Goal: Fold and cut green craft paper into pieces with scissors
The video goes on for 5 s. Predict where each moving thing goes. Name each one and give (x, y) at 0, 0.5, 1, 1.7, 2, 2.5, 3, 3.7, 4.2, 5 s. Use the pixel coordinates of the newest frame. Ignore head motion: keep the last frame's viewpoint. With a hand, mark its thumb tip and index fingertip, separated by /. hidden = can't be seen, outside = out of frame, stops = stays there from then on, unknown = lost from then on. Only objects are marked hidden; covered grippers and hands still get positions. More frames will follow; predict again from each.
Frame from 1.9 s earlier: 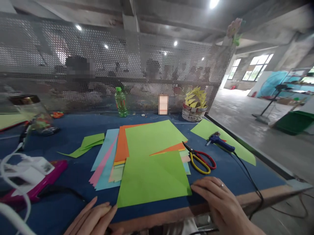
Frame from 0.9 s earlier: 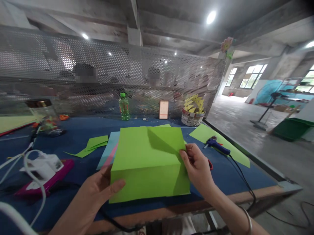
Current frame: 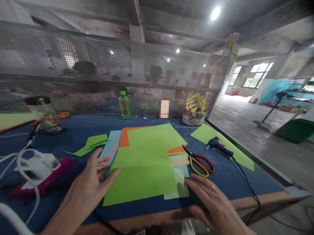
large creased green paper sheet: (141, 170) (141, 166) (141, 176) (142, 176) (142, 175) (143, 174) (142, 174) (141, 176) (145, 180) (145, 180)
small pale green paper square: (178, 185) (180, 185) (168, 164) (164, 167) stops
left hand: (117, 167)/(103, 149) (159, 199)/(161, 170) (161, 217)/(163, 184) (159, 200)/(159, 184) (163, 205)/(162, 183) (164, 204)/(162, 182) (162, 203)/(161, 182) (163, 206)/(159, 183) (125, 194)/(125, 171) (114, 192)/(113, 174)
right hand: (191, 203)/(186, 182) (178, 179)/(179, 173) (172, 157)/(174, 154) (168, 164)/(165, 151) (169, 165)/(165, 151) (169, 165)/(169, 155) (168, 165)/(169, 162) (168, 165)/(167, 157) (168, 165)/(170, 159) (167, 165)/(169, 159)

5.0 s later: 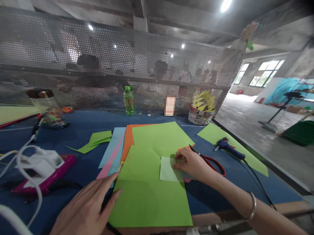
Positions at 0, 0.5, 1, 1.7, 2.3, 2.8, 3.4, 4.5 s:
large creased green paper sheet: (152, 181) (152, 181) (152, 181) (151, 177) (151, 177) (151, 176) (151, 176) (153, 173)
left hand: (121, 194)/(119, 174) (144, 198)/(150, 178) (148, 174)/(151, 161) (163, 193)/(168, 179) (162, 193)/(168, 178) (162, 192)/(169, 178) (161, 192)/(168, 178) (135, 155)/(122, 135)
right hand: (175, 166)/(177, 160) (175, 166)/(177, 160) (175, 166)/(177, 160) (174, 164)/(177, 146) (172, 158)/(183, 162) (180, 165)/(173, 160) (177, 162)/(173, 160) (178, 153)/(183, 157)

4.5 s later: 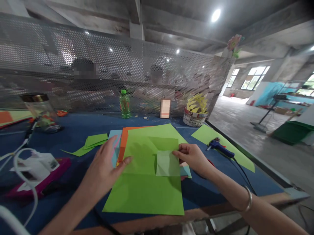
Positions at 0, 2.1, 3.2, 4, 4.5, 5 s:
large creased green paper sheet: (148, 173) (149, 179) (154, 169) (153, 167) stops
left hand: (131, 156)/(118, 136) (149, 220)/(169, 198) (163, 191)/(156, 192) (163, 189)/(157, 192) stops
right hand: (172, 153)/(177, 157) (182, 189)/(181, 192) (181, 190)/(189, 193) (181, 190)/(187, 193) (180, 190)/(188, 192) (173, 195)/(181, 184)

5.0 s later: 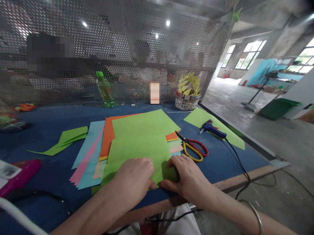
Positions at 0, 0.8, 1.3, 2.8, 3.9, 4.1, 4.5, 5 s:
large creased green paper sheet: (138, 157) (138, 158) (139, 160) (137, 166) (129, 166) (128, 125) (143, 114) (163, 111)
small pale green paper square: hidden hidden hidden hidden (157, 162) (157, 162) (157, 162) (150, 157)
left hand: (152, 180)/(147, 182) (147, 180)/(141, 183) (144, 186)/(131, 185) (89, 197)/(83, 201) (100, 205)/(108, 153) (95, 162)/(77, 125) (122, 145)/(107, 128) (144, 150)/(141, 149)
right hand: (162, 184)/(171, 172) (166, 181)/(165, 183) (159, 185)/(162, 182) (159, 185)/(161, 182) (161, 170)/(159, 175) (175, 127)/(175, 129) (175, 116)/(174, 116) (180, 117)/(181, 114)

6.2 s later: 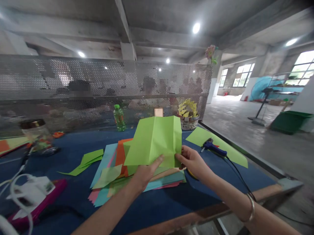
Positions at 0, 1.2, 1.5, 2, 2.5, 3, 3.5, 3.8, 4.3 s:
large creased green paper sheet: (156, 142) (128, 129) (122, 130) (121, 133) (122, 134) (123, 133) (123, 134) (124, 135) (128, 136)
scissors with red and yellow handles: (192, 174) (160, 165) (152, 163) (150, 162) (150, 162) (151, 163) (152, 164) stops
left hand: (165, 155)/(163, 151) (138, 140)/(136, 139) (140, 142)/(134, 141) (141, 143)/(137, 141) (142, 144)/(136, 141) (142, 144)/(138, 143) (143, 145)/(139, 144) (143, 145)/(139, 144) (144, 145)/(141, 145)

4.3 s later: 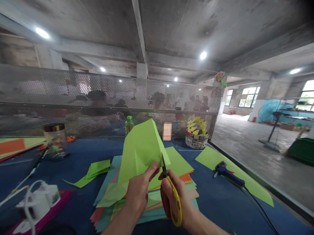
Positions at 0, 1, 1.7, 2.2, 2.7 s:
large creased green paper sheet: (142, 150) (144, 151) (146, 153) (146, 153) (148, 154)
left hand: (158, 163)/(154, 161) (161, 165)/(156, 163) (161, 167)/(157, 163) (162, 167)/(158, 164) (163, 169)/(160, 167)

